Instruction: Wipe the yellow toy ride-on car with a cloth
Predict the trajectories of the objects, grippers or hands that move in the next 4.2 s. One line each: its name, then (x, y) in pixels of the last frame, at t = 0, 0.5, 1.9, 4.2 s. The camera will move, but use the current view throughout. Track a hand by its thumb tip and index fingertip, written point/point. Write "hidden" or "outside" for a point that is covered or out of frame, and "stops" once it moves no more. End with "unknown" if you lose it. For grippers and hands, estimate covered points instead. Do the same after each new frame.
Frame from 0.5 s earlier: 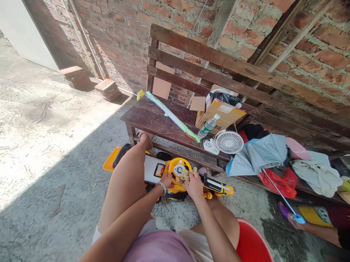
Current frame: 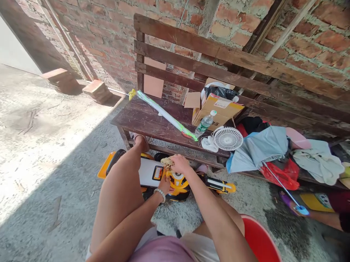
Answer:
beige cleaning cloth: (167, 164) (188, 177) (195, 185) (174, 199)
right hand: (173, 166)/(170, 164) (185, 180)/(186, 177) (182, 180)/(183, 171) (171, 194)/(168, 186)

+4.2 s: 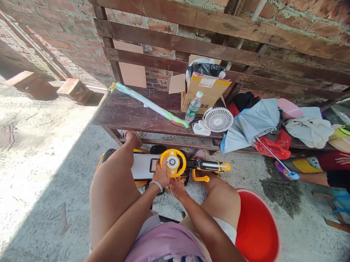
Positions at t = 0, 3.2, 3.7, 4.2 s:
beige cleaning cloth: (173, 186) (184, 162) (176, 164) (171, 168)
left hand: (167, 171)/(164, 159) (170, 165)/(167, 169) unknown
right hand: (170, 182)/(166, 175) (180, 164)/(185, 162) (174, 168)/(177, 160) (169, 174)/(170, 169)

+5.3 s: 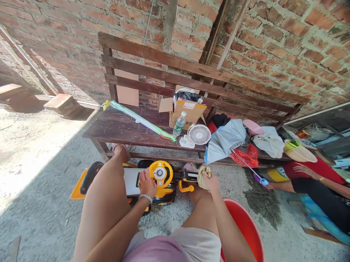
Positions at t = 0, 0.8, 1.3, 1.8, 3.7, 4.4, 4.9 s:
beige cleaning cloth: (203, 175) (209, 177) (211, 179) (213, 184) (201, 172) (204, 171) (195, 172)
left hand: (155, 179)/(150, 169) (162, 188)/(167, 178) (161, 187)/(163, 184) stops
right hand: (204, 172)/(206, 173) (207, 178)/(208, 173) (211, 175)/(211, 175) (213, 179)/(213, 179) (202, 175)/(202, 175) (206, 174)/(206, 173) (195, 175)/(195, 173)

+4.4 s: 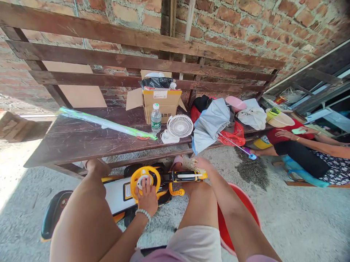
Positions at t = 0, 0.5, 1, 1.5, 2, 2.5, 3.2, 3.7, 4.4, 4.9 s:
beige cleaning cloth: (195, 163) (186, 166) (193, 165) (188, 173) (184, 180) (188, 183) (218, 165) (214, 165) (210, 164) (178, 172)
right hand: (196, 166)/(196, 165) (186, 170)/(185, 168) (198, 169)/(193, 164) (188, 181)/(189, 169) (181, 190)/(183, 175) (186, 184)/(192, 170) (218, 164)/(219, 161) unknown

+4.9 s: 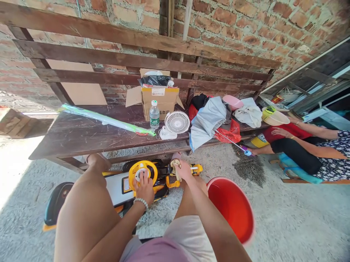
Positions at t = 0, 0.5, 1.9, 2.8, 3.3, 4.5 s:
beige cleaning cloth: (176, 167) (179, 169) (179, 163) (189, 169) (181, 180) (183, 178)
right hand: (177, 164)/(177, 164) (181, 168)/(178, 163) (179, 163)/(181, 158) (190, 168)/(192, 164) (182, 178)/(181, 172) (185, 183)/(183, 178)

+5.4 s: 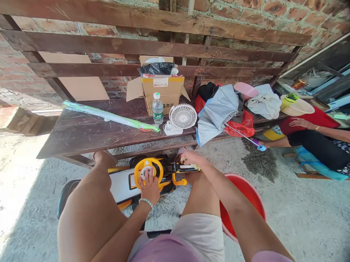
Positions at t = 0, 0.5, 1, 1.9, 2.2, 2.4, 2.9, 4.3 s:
beige cleaning cloth: (183, 160) (196, 155) (184, 171) (176, 173) (176, 172) (175, 174) hidden (165, 202)
right hand: (188, 164)/(184, 163) (200, 155)/(198, 153) (187, 169)/(185, 159) (164, 178)/(159, 169) (164, 175)/(159, 165) (164, 179)/(159, 169) unknown

